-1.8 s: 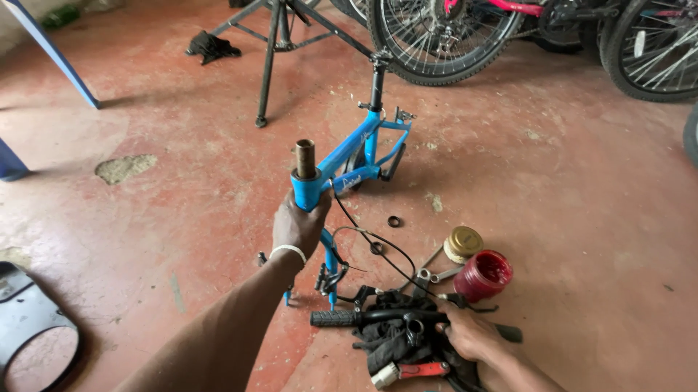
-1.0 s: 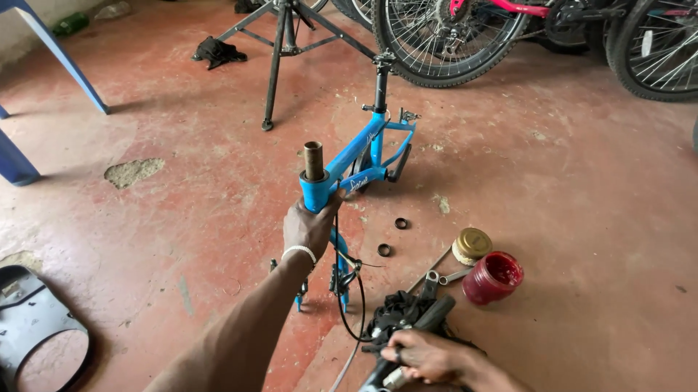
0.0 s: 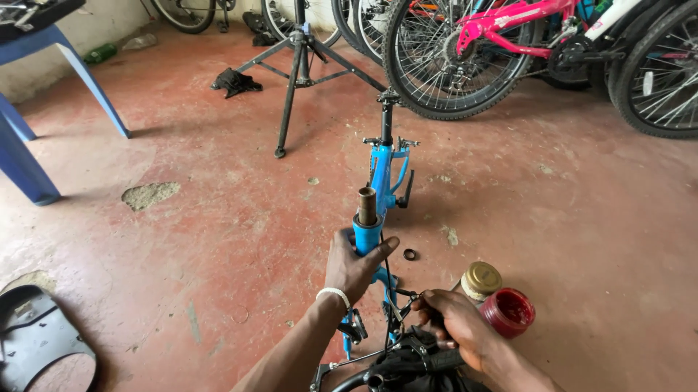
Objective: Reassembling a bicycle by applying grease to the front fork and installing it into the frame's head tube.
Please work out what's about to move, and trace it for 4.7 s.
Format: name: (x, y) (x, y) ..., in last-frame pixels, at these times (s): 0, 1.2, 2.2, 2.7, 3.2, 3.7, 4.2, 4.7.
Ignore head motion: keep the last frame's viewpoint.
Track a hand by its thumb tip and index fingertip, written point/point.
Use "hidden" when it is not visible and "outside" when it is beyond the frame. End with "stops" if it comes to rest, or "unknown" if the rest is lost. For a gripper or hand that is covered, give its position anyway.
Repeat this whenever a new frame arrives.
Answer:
blue bicycle frame: (377, 194) (373, 192) (381, 180) stops
thin headset bearing ring: hidden hidden (411, 250) (387, 201) (380, 195) (372, 173) (372, 184) (372, 191)
left hand: (395, 244)/(372, 246) (385, 252)/(365, 209) (333, 176)/(337, 194) (381, 203)/(376, 200) (374, 196)/(370, 197) (365, 177)/(369, 175) (360, 188)/(365, 186) (363, 178)/(358, 185)
right hand: (430, 293)/(415, 309) (400, 285)/(382, 271) (423, 244)/(412, 237) (401, 197)/(402, 193) (380, 208)/(383, 191) (380, 181)/(383, 176) (378, 175)/(382, 184) (382, 178)/(382, 184)

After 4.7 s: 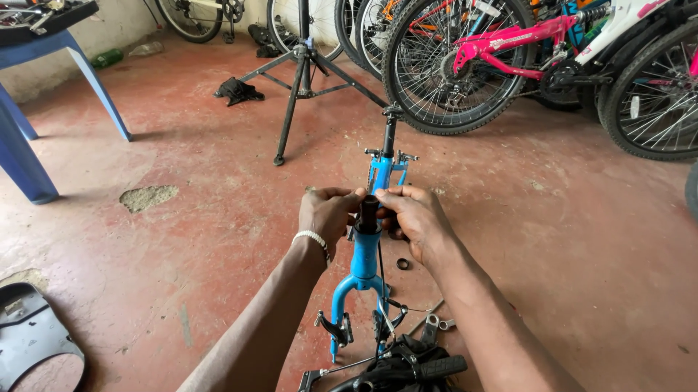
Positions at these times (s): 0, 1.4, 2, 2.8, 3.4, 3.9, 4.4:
thin headset bearing ring: (370, 204) (369, 228) (365, 229) stops
long silver metal rod: (426, 317) (426, 317) (426, 317) (426, 317) (437, 314) (433, 306) (431, 297)
left hand: (361, 191)/(357, 198) (363, 220)/(366, 233) (356, 219)/(360, 232) (360, 299)/(351, 308) (423, 384)/(429, 340) (424, 334)/(412, 330) (400, 316)/(412, 324)
right hand: (380, 192)/(380, 198) (377, 222)/(382, 222) (372, 221)/(387, 222) (415, 284)/(409, 291) (428, 329)/(423, 335) (431, 324)/(428, 331) (411, 314)/(425, 319)

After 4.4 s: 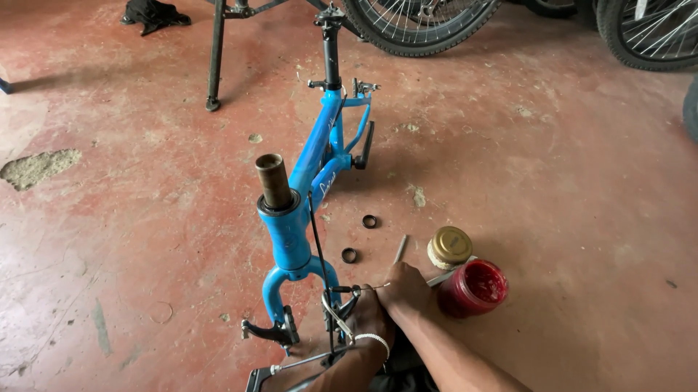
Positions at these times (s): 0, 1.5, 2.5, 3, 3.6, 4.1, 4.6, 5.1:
blue bicycle frame: (314, 158) (314, 158) (308, 153) (309, 146) (308, 152) (311, 143) (304, 142) (304, 149)
long silver metal rod: (397, 261) (325, 53) (332, 70) (315, 61) (311, 65) (342, 70) (339, 74) (322, 57)
left hand: (362, 286)/(376, 293) (264, 211)/(285, 184) (286, 190)/(308, 177) (287, 184)/(303, 171) (291, 191)/(308, 148) (332, 186)/(320, 167) (274, 194)/(296, 166) (280, 191)/(305, 169)
right hand: (376, 279)/(392, 282) (361, 48)/(332, 101) (356, 66)/(330, 118) (327, 70)/(309, 125) (313, 90)/(293, 118) (357, 62)/(322, 75) (366, 33)/(351, 8) (369, 14)/(328, 79)

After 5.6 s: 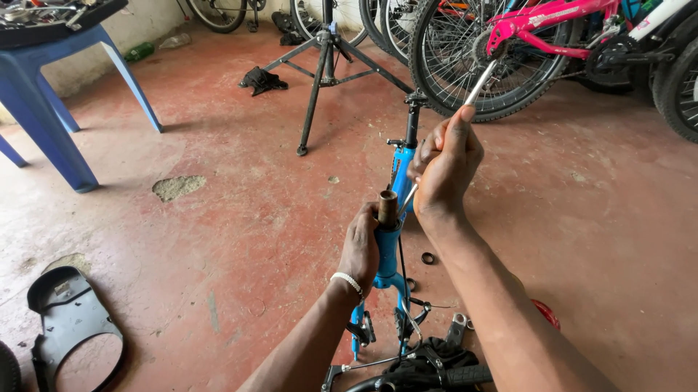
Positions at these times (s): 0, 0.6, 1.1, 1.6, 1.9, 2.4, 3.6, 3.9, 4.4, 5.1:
blue bicycle frame: (399, 189) (401, 188) (398, 191) (399, 196) (400, 195) (402, 196) (403, 199) (406, 195) (399, 210) (395, 220)
long silver metal rod: (447, 137) (458, 170) (461, 294) (458, 351) (447, 358) stops
dark headset cover ring: hidden hidden hidden hidden hidden hidden (475, 273) (433, 218) (390, 194) (383, 196)
left hand: (377, 220)/(399, 211) (376, 222)/(398, 216) (373, 220)/(395, 216) (367, 219)/(389, 211) (370, 225)/(389, 197) (390, 230)/(395, 207) (389, 219)/(380, 224) (400, 224)/(384, 210) stops
right hand: (473, 109)/(440, 148) (494, 141)/(461, 164) (451, 272)/(448, 290) (443, 325)/(447, 328) (411, 335)/(395, 298) (397, 340)/(391, 308) (470, 271)/(462, 255) (437, 213)/(424, 200) (387, 185)/(387, 176) (383, 187)/(378, 183)

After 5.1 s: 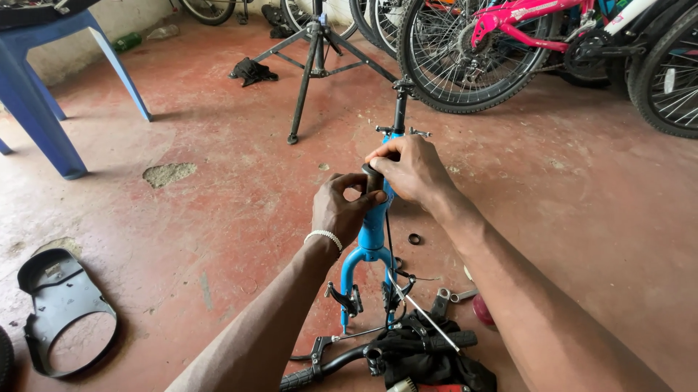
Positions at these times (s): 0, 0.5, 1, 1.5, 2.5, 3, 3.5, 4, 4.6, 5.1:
blue bicycle frame: (384, 193) (385, 200) (385, 196) (391, 153) (390, 154) (385, 168) (389, 172) (390, 165) (390, 159) (381, 201)
dark headset cover ring: (373, 170) (382, 168) (381, 170) (382, 171) (376, 175) (370, 194) (375, 201) (380, 198) (377, 194) (374, 196)
left hand: (386, 194)/(373, 186) (384, 148)/(384, 173) (369, 154)/(383, 165) (383, 155)/(391, 169) (368, 150)/(371, 172) (362, 173)/(367, 180) (371, 184)/(376, 184) (374, 192)/(378, 185) (395, 213)/(375, 179) (386, 263)/(374, 231)
right hand: (373, 160)/(368, 157) (379, 160)/(379, 163) (378, 156)/(381, 164) (374, 157)/(377, 164) (375, 159)/(377, 169) (377, 178)/(374, 187) (389, 183)/(378, 193) (390, 178)/(389, 183) (368, 175)/(368, 170) (372, 209)/(380, 192)

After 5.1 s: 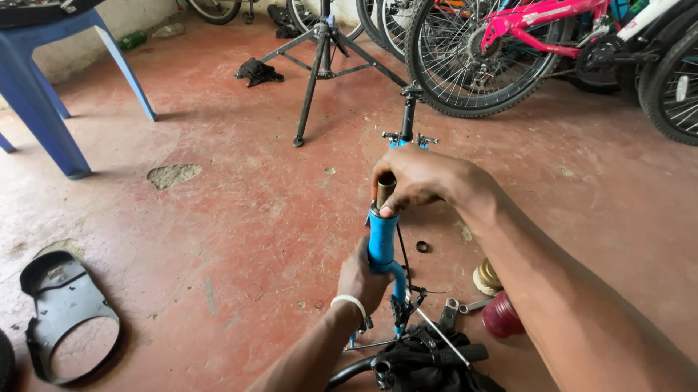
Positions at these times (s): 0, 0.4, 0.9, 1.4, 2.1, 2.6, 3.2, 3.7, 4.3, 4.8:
blue bicycle frame: (388, 212) (390, 215) (391, 214) (397, 180) (396, 183) (395, 182) (400, 177) (397, 191) (398, 193) (393, 206)
black spacer ring: (406, 273) (406, 273) (406, 273) (406, 273) (416, 263) (416, 231) (416, 174) (392, 171) (392, 176) (388, 184)
black spacer ring: (422, 246) (422, 246) (422, 246) (422, 246) (422, 246) (419, 249) (414, 173) (390, 170) (308, 222) (308, 222)
left hand: (393, 276)/(381, 244) (406, 282)/(383, 268) (402, 269)/(381, 254) (404, 261)/(376, 251) (392, 261)/(380, 254) (391, 263)/(379, 260) (398, 262)/(383, 257) (397, 259)/(385, 255) (402, 259)/(382, 253) (398, 263)/(385, 257)
right hand: (380, 223)/(388, 206) (384, 220)/(383, 211) (396, 206)/(401, 203) (405, 180)/(402, 197) (419, 274)/(417, 270) (422, 261)/(421, 254) (415, 179)/(408, 178) (397, 185)/(398, 179) (387, 184)/(388, 173) (393, 185)/(396, 182)

